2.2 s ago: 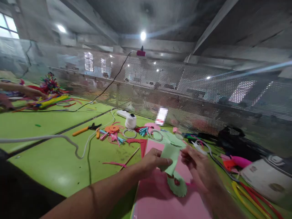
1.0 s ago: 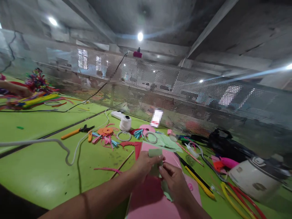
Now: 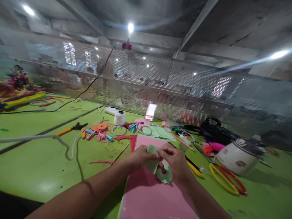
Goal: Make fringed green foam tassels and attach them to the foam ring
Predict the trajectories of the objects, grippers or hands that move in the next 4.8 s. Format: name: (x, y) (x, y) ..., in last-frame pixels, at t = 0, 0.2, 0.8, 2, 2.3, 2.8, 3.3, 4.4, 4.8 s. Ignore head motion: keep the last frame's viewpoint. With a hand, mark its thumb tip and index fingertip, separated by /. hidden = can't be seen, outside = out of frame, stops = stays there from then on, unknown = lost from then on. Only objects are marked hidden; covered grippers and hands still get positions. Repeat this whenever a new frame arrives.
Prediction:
light green rectangular foam strip: (153, 158) (154, 156) (159, 149) (158, 154) (156, 151) (157, 151) (160, 140) (157, 148) (161, 149)
left hand: (162, 156)/(163, 160) (163, 161)/(164, 163) (162, 158)/(164, 163) (159, 153)/(153, 154) (158, 150)/(154, 151) (157, 146)/(153, 151) (156, 143)/(157, 142) (159, 150)/(162, 152) (161, 153)/(168, 153)
right hand: (158, 148)/(158, 157) (160, 148)/(161, 158) (168, 140)/(168, 148) (167, 151)/(162, 147) (166, 145)/(162, 142) (160, 148)/(162, 156) (165, 142)/(164, 148) (163, 153)/(160, 155) (164, 146)/(166, 149)

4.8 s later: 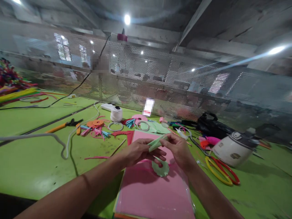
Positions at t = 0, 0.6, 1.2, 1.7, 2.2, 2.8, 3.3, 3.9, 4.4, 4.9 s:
light green rectangular foam strip: (157, 143) (158, 145) (158, 147) (158, 148) (158, 149) (160, 152) (157, 147) (156, 146) (159, 148) (159, 145)
left hand: (157, 147)/(164, 146) (160, 145)/(159, 152) (161, 145)/(163, 152) (161, 147)/(160, 152) (160, 145)/(163, 153) (163, 149)/(164, 158) (159, 144)/(162, 151) (161, 147)/(164, 154) (164, 151)/(162, 160) (162, 150)/(162, 154)
right hand: (161, 140)/(163, 143) (158, 142)/(161, 144) (160, 141)/(162, 147) (158, 142)/(161, 147) (157, 143)/(161, 149) (158, 142)/(164, 148) (156, 141)/(161, 149) (156, 143)/(160, 149) (172, 132)/(174, 137) (160, 140)/(163, 148)

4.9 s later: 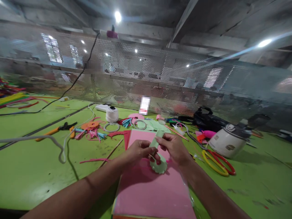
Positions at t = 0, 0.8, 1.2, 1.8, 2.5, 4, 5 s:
light green rectangular foam strip: (155, 143) (152, 138) (150, 140) (152, 142) (153, 147) (156, 142) (156, 143)
left hand: (158, 148)/(159, 152) (148, 136)/(146, 141) (143, 131)/(145, 131) (152, 140)/(152, 147) (154, 145)/(157, 150) (158, 143)/(157, 149) (156, 143)/(153, 149)
right hand: (156, 138)/(159, 145) (150, 141)/(153, 145) (150, 143)/(156, 149) (155, 141)/(154, 136) (159, 147)/(157, 148) (156, 139)/(157, 141) (158, 133)/(159, 144)

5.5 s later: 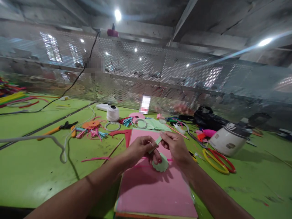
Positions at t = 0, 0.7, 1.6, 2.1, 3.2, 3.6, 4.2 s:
light green rectangular foam strip: (157, 142) (154, 144) (160, 155) (156, 169) (151, 192) stops
left hand: (159, 143)/(156, 148) (159, 144)/(153, 149) (160, 155)/(159, 157) (154, 168)/(153, 171) (144, 196)/(142, 203) (137, 193)/(146, 193) (140, 185)/(139, 193)
right hand: (159, 133)/(162, 144) (154, 142)/(158, 147) (166, 160)/(163, 157) (162, 173)/(159, 179) (160, 196)/(157, 203) (160, 191)/(161, 201) (161, 191)/(161, 198)

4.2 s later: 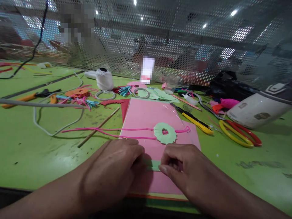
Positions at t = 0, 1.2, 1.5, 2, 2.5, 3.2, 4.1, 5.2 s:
light green rectangular foam strip: (153, 165) (153, 165) (151, 165) (153, 166) (150, 167) (148, 167) (151, 168) (169, 196)
left hand: (138, 159)/(137, 167) (145, 181)/(144, 200) (147, 179)/(149, 194) (148, 185)/(156, 185) (159, 203)/(156, 186) (131, 189)/(141, 178) (127, 171)/(136, 168) (188, 218)/(190, 216)
right hand: (166, 166)/(167, 174) (164, 166)/(168, 172) (167, 171)/(159, 178) (172, 188)/(160, 177) (176, 194)/(164, 177) (166, 188)/(156, 174) (162, 169)/(165, 175) (179, 198)/(172, 199)

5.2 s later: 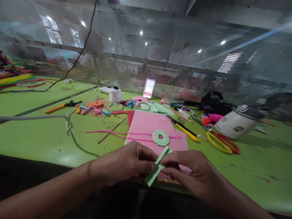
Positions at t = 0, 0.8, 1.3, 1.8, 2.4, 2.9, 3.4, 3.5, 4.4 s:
light green rectangular foam strip: (158, 166) (154, 161) (152, 162) stops
left hand: (165, 169)/(168, 175) (160, 152)/(168, 153) (146, 160)/(144, 168) (141, 164)/(145, 169) (140, 159)/(144, 164) (142, 158)/(140, 165) (140, 162)/(139, 165) (139, 163)/(139, 165) (141, 159)/(139, 165)
right hand: (164, 169)/(160, 169) (167, 159)/(166, 164) (158, 162)/(159, 170) (161, 167)/(157, 173) (161, 163)/(162, 168) (159, 164)/(162, 168) (159, 164)/(165, 167) (159, 164)/(165, 167) (167, 169)/(159, 174)

